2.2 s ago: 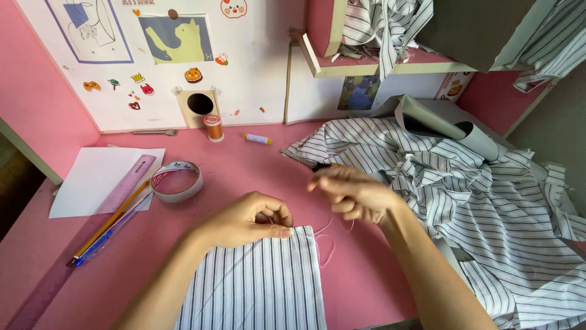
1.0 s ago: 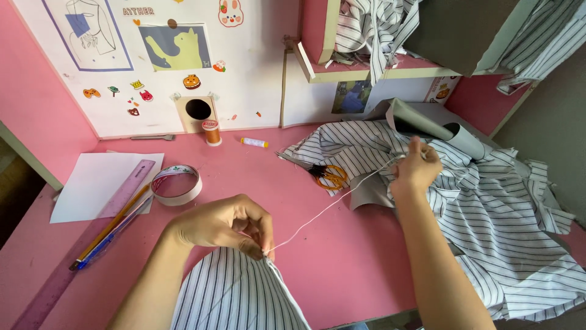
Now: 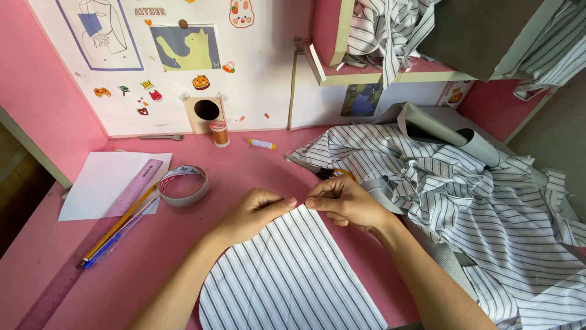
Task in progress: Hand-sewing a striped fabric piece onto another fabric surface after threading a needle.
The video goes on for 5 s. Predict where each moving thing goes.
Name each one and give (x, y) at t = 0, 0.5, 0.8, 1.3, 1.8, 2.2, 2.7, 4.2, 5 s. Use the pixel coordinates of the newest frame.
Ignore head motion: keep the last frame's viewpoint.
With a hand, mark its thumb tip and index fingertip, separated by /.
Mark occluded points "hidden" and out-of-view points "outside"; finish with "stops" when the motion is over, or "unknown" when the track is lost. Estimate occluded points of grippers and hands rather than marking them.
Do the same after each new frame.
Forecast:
striped fabric pocket piece: (279, 275) (285, 270) (286, 262) (285, 262) (282, 264) (286, 262) (288, 263) (289, 264) (266, 211)
sewing needle with pale thread: (307, 200) (311, 193) (313, 183) (320, 169) (292, 192) (292, 191) (292, 194) (299, 195) (279, 173)
left hand: (294, 201)/(269, 222) (272, 197)/(255, 211) (290, 201)/(283, 192) (282, 197)/(282, 197) (282, 194)/(282, 195) (285, 195)/(286, 196) (286, 196)/(287, 197) (290, 201)/(296, 197) (269, 174)/(273, 178)
right hand: (307, 203)/(308, 208) (310, 196)/(311, 199) (312, 185)/(312, 185) (325, 182)/(317, 164) (296, 194)/(294, 199) (300, 193)/(299, 199) (298, 197)/(297, 201) (302, 194)/(301, 201) (332, 160)/(340, 147)

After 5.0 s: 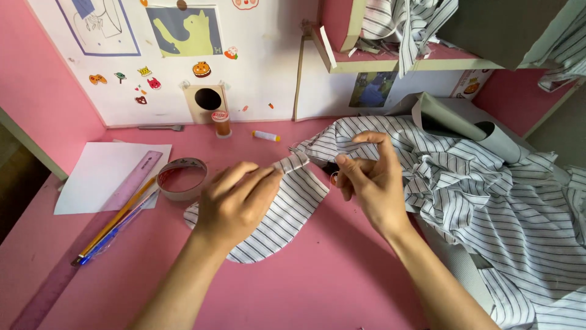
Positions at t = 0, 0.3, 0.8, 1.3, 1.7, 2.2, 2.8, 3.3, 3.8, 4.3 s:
striped fabric pocket piece: (270, 213) (277, 217) (279, 222) (279, 223) (279, 223) (290, 227) (289, 242) (282, 257) (277, 277) (266, 283)
sewing needle with pale thread: (285, 171) (299, 188) (309, 195) (310, 196) (308, 196) (317, 195) (315, 197) (328, 177) (311, 191) (365, 155)
left hand: (274, 173)/(278, 177) (286, 185)/(293, 193) (292, 195)/(299, 203) (297, 198)/(302, 202) (297, 196)/(302, 201) (308, 200)/(310, 203) (303, 202)/(307, 202) (287, 190)/(291, 190) (285, 203)/(295, 184) (278, 213)/(280, 188)
right hand: (341, 157)/(350, 144) (359, 151)/(343, 146) (310, 191)/(308, 187) (311, 191)/(310, 186) (311, 194)/(308, 189) (314, 179)/(313, 185) (314, 183)/(311, 191) (333, 170)/(328, 169) (309, 194)/(308, 179) (385, 142)/(388, 142)

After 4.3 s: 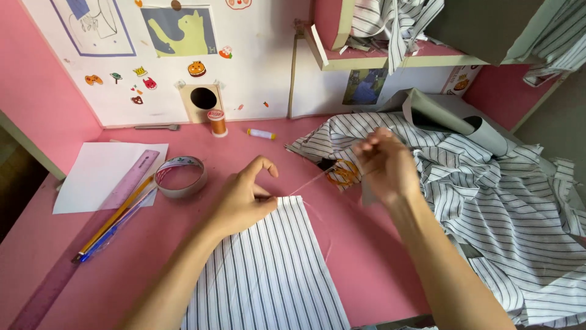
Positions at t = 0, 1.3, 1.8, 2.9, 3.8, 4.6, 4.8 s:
striped fabric pocket piece: (264, 273) (263, 270) (256, 264) (209, 238) (257, 267) (263, 262) (268, 262)
sewing needle with pale thread: (359, 148) (334, 179) (318, 215) (396, 134) (379, 135) (437, 133) (410, 131)
left hand: (275, 205)/(276, 182) (276, 204)/(290, 166) (274, 202)/(285, 152) (226, 177)/(237, 129) (280, 216)/(294, 165) (265, 200)/(272, 185) (271, 203)/(273, 194)
right hand: (379, 136)/(381, 136) (363, 199)/(320, 167) (323, 224)/(321, 225) (392, 133)/(396, 134) (382, 132)/(379, 140) (442, 131)/(439, 138) (409, 137)/(410, 128)

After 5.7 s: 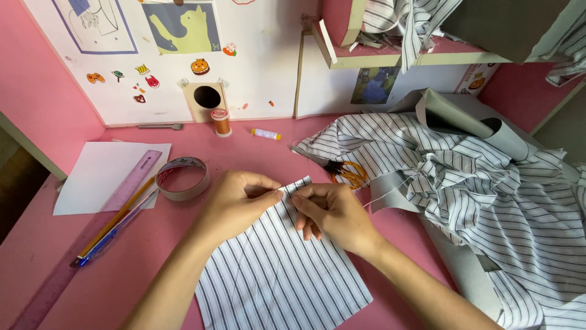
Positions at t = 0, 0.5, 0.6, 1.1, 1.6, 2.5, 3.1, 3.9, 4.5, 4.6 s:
striped fabric pocket piece: (279, 264) (280, 264) (280, 263) (281, 263) (286, 263) (276, 243) (289, 276) (264, 288) stops
sewing needle with pale thread: (290, 194) (290, 195) (290, 195) (291, 195) (293, 193) (293, 174) (311, 187) (327, 176) (386, 141) (410, 138)
left hand: (279, 196)/(284, 193) (279, 194)/(283, 190) (281, 193)/(283, 190) (281, 197)/(284, 192) (289, 191)/(287, 188) (279, 176)/(288, 175) (301, 204)/(304, 205) (298, 231)/(304, 231) (295, 230)/(299, 230) (295, 232)/(299, 232)
right hand: (295, 203)/(288, 209) (299, 198)/(288, 200) (298, 198)/(288, 201) (299, 199)/(287, 199) (303, 199)/(294, 203) (298, 187)/(291, 199) (309, 186)/(300, 200) (328, 178)/(324, 175) (383, 138)/(392, 154) (414, 135)/(416, 150)

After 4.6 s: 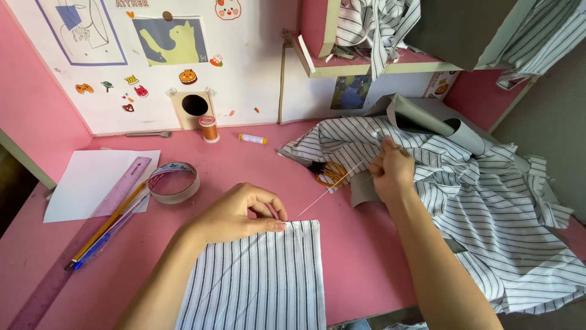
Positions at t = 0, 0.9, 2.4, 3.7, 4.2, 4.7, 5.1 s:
striped fabric pocket piece: (255, 280) (256, 281) (273, 261) (283, 256) (281, 251) stops
sewing needle with pale thread: (385, 140) (302, 194) (305, 167) (310, 166) (281, 186) stops
left hand: (284, 227)/(287, 227) (284, 223)/(287, 222) (274, 197)/(273, 200) (274, 191)/(275, 186) (272, 188)/(273, 187) (269, 185)/(274, 182) (271, 184)/(274, 181)
right hand: (388, 137)/(390, 151) (299, 189)/(311, 196) (309, 168)/(307, 173) (315, 165)/(308, 169) (290, 190)/(281, 192) stops

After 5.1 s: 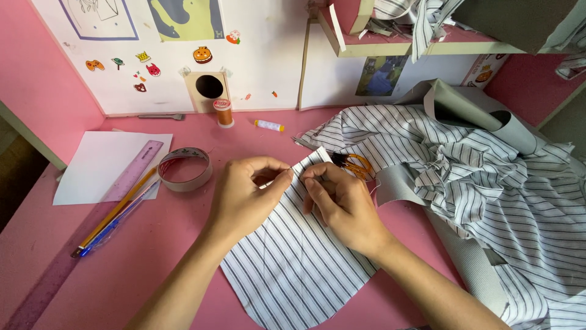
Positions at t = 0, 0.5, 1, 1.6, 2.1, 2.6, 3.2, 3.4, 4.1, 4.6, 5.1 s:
striped fabric pocket piece: (295, 248) (295, 249) (296, 250) (296, 248) (297, 249) (297, 248) (298, 247) (298, 247) (298, 248) (308, 250) (279, 212)
left hand: (290, 176)/(293, 173) (291, 175)/(294, 173) (290, 176)/(293, 174) (291, 176)/(294, 173) (291, 177)/(294, 173) (294, 176)/(295, 175) (294, 177)/(294, 173) (295, 176)/(296, 172) (294, 176)/(296, 173) (296, 182)/(302, 181) (263, 151)/(271, 155)

